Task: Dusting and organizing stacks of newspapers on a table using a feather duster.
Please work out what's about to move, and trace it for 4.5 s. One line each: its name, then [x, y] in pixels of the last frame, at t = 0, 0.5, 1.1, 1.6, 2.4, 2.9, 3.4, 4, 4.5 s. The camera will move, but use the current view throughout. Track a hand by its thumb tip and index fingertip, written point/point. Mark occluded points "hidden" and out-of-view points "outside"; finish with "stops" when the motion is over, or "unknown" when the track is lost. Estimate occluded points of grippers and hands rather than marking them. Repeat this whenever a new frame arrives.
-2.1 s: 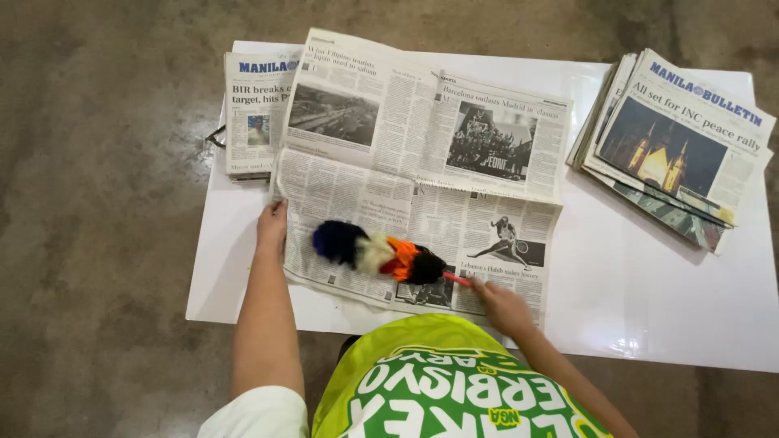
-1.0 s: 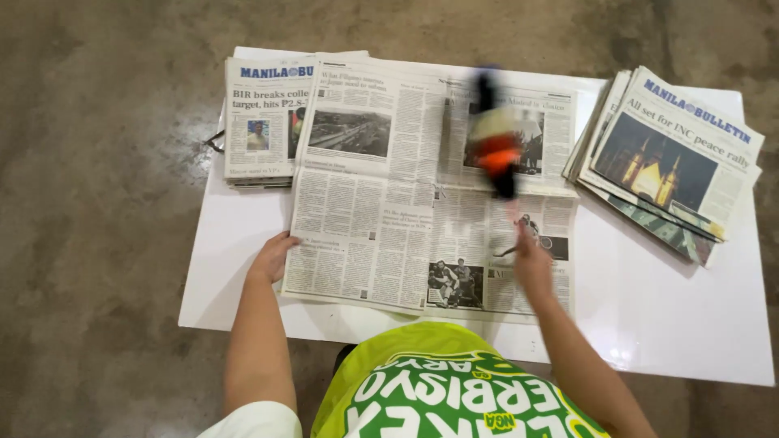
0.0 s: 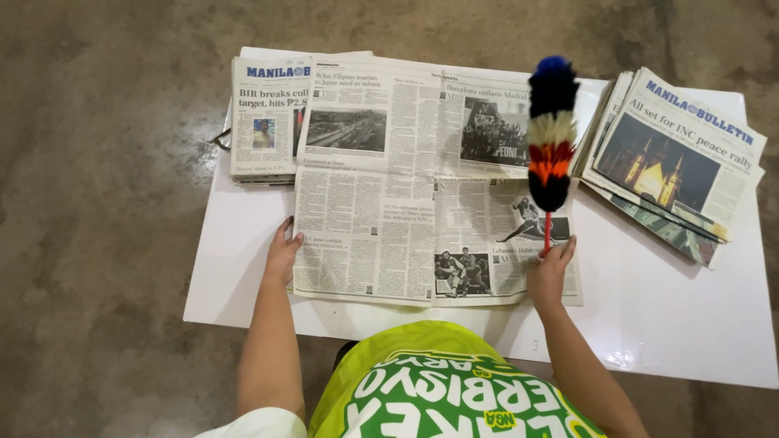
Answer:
multicolored feather duster: [550, 158] [475, 125] [472, 179] [526, 155] [566, 154] [515, 198] [573, 185] [536, 140] [466, 138]
"Show of force" newspaper: [436, 179] [421, 203] [424, 200] [432, 195] stops
left hand: [300, 234]/[288, 219] [438, 202]/[415, 159] [292, 209]/[277, 207] [306, 231]/[299, 235] [306, 230]/[301, 229] [305, 228]/[303, 230] [306, 230]/[304, 232] [354, 215]/[334, 193] [386, 195]/[367, 189]
right hand: [533, 259]/[544, 258] [426, 260]/[445, 250] [477, 272]/[475, 258] [539, 239]/[543, 225] [553, 244]/[560, 218] [549, 288]/[548, 262] [541, 273]/[559, 279] [502, 256]/[507, 251] [470, 249]/[453, 234]

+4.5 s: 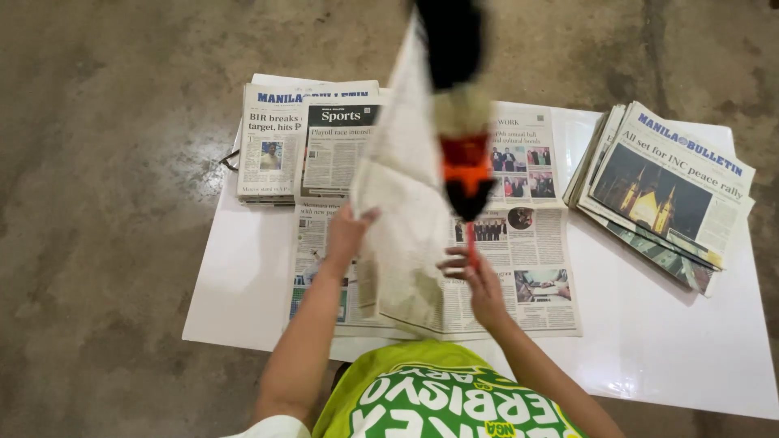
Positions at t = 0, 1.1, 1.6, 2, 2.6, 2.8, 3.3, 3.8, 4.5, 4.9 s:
multicolored feather duster: [466, 158] [444, 149] [564, 170] [399, 300] [562, 203] [557, 199] [533, 171] [392, 160] [486, 194] [411, 242]
left hand: [388, 211]/[369, 205] [302, 248]/[287, 235] [303, 249]/[291, 244] [296, 248]/[292, 243] [304, 244]/[296, 240] [298, 247]/[291, 244] [309, 241]/[293, 225] [421, 215]/[393, 186] [302, 245]/[296, 246] [301, 246]/[296, 247]
right hand: [470, 265]/[452, 250] [479, 241]/[469, 215] [554, 260]/[562, 236] [497, 327]/[483, 313] [542, 291]/[560, 296] [538, 291]/[557, 293] [519, 281]/[526, 271] [405, 280]/[424, 272] [503, 284]/[495, 286] [497, 297]/[485, 278]

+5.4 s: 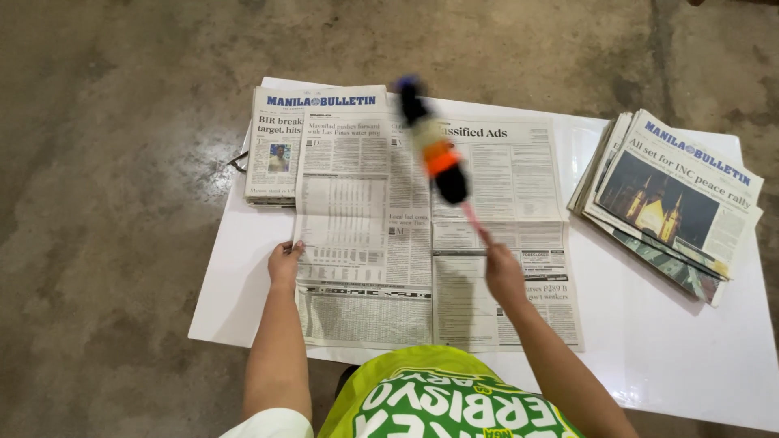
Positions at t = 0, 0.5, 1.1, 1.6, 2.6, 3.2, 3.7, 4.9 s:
multicolored feather duster: [439, 158] [574, 182] [499, 220] [552, 204] [575, 185] [612, 184] [580, 136] [600, 165]
left hand: [305, 243]/[297, 245] [307, 244]/[299, 246] [302, 237]/[299, 243] [323, 255]/[300, 242] [427, 295]/[429, 280] [428, 314]/[435, 302] [490, 254]/[481, 235] [382, 226]/[375, 223]
right hand: [487, 253]/[480, 228] [564, 274]/[573, 251] [545, 309]/[543, 285] [543, 297]/[558, 303] [531, 299]/[542, 286] [550, 278]/[556, 289] [502, 270]/[536, 282] [558, 276]/[574, 288]

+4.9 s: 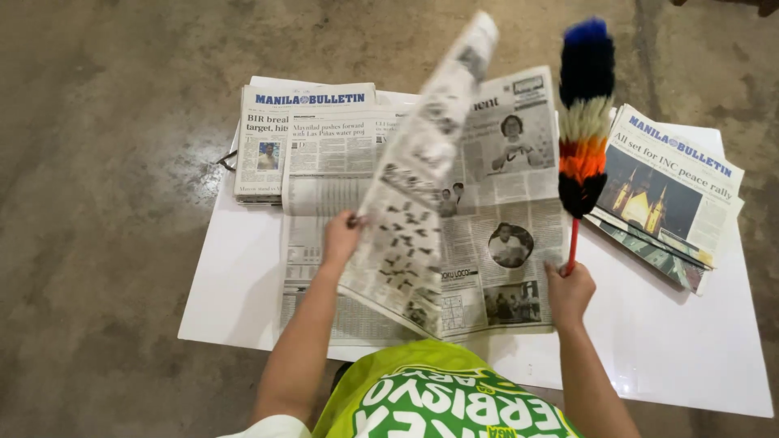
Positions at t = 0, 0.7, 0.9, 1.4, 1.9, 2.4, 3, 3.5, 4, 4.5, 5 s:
multicolored feather duster: [582, 158] [374, 258] [495, 192] [407, 173] [392, 268] [553, 210] [540, 199] [477, 140] [485, 153] [601, 158] [586, 161]
"Show of force" newspaper: [432, 217] [419, 214] [419, 215] [424, 215] [430, 213] [427, 211] [410, 216] [402, 215] [398, 222] [437, 217] [429, 215]
left hand: [369, 222]/[363, 219] [290, 273]/[282, 273] [292, 273]/[282, 275] [298, 273]/[290, 275] [298, 268]/[289, 267] [291, 257]/[282, 256] [341, 245]/[339, 234] [436, 247]/[435, 229] [427, 243]/[415, 230] [344, 241]/[333, 241] [300, 257]/[291, 260]
right hand: [544, 268]/[559, 280] [455, 309]/[445, 298] [523, 279]/[522, 255] [461, 254]/[454, 238] [479, 324]/[459, 307] [557, 298]/[568, 310] [521, 299]/[539, 299] [459, 270]/[479, 276] [437, 282]/[464, 287] [550, 263]/[571, 281] [554, 252]/[554, 263]

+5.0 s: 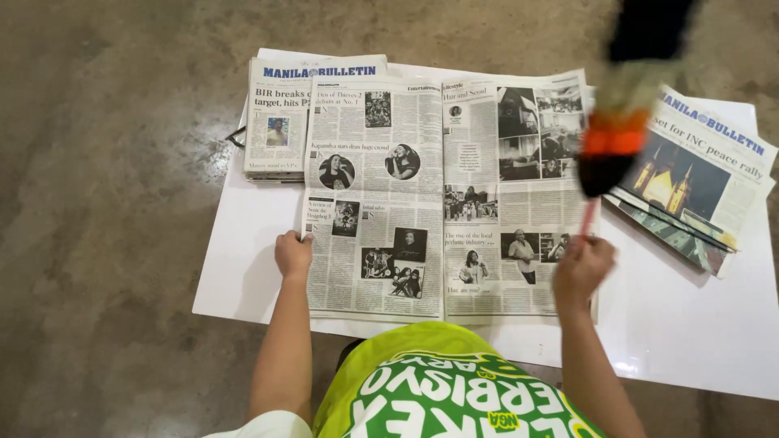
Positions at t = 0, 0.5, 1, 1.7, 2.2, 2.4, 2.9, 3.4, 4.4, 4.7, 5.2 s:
multicolored feather duster: [615, 136] [448, 184] [420, 264] [437, 188] [540, 142] [552, 172] [629, 174] [558, 165] [734, 147] [688, 148] [510, 248]
"Show of force" newspaper: [443, 195] [443, 196] [445, 197] [442, 197] [430, 200] [418, 207] [460, 210] [467, 225] [549, 152] [474, 205] [439, 231]
left hand: [311, 237]/[302, 240] [313, 243]/[305, 245] [333, 250]/[300, 237] [324, 249]/[297, 243] [323, 217]/[312, 199] [403, 212]/[402, 183] [436, 236]/[437, 196] [415, 225]/[416, 208] [500, 155]/[508, 134] [428, 237]/[437, 231] [376, 272]/[368, 259]
right hand: [575, 234]/[574, 245] [498, 266]/[492, 246] [503, 314]/[487, 298] [498, 263]/[486, 237] [539, 238]/[546, 220] [535, 270]/[542, 254] [572, 291]/[593, 267] [560, 256]/[564, 237] [645, 272]/[663, 254] [614, 279]/[629, 254] [556, 335]/[554, 320]

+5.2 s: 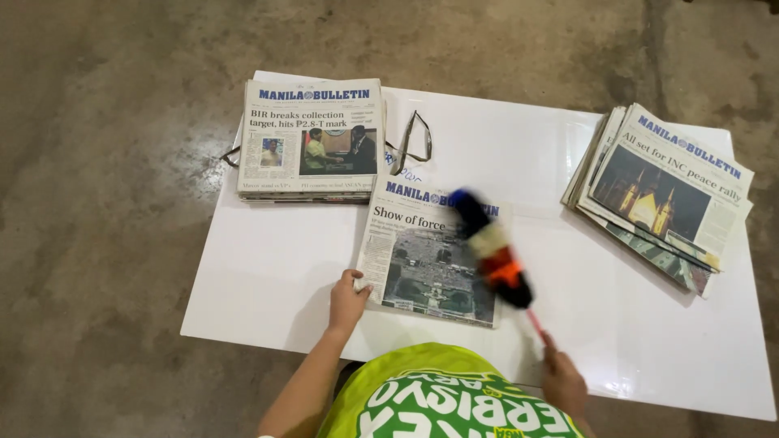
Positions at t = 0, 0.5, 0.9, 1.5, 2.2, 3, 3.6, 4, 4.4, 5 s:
multicolored feather duster: [499, 265] [570, 226] [541, 174] [309, 181] [369, 171] [709, 259] [764, 297] [761, 279] [572, 229] [559, 220]
"Show of force" newspaper: [432, 249] [459, 255] [406, 152] [322, 147] [316, 145] [329, 130] stops
"All set for INC peace rally" newspaper: [666, 185] [666, 185] [666, 185] [666, 185] [666, 185] [666, 185] [641, 163] [642, 157] [506, 219] [481, 231]
left hand: [368, 290]/[360, 278] [401, 268]/[402, 260] [326, 190]/[337, 197] [273, 194]/[270, 181] [304, 196]/[286, 178] [458, 177]/[458, 156] [554, 188]/[567, 178] [547, 185]/[551, 177] [435, 251]/[439, 249] [413, 232]/[396, 228]
right hand: [546, 352]/[543, 336] [556, 329]/[566, 311] [511, 283]/[517, 260] [363, 254]/[359, 233] [404, 260]/[401, 235] [651, 327]/[651, 317] [688, 357]/[689, 346] [682, 339]/[683, 326] [570, 309]/[569, 297] [561, 296]/[561, 290]

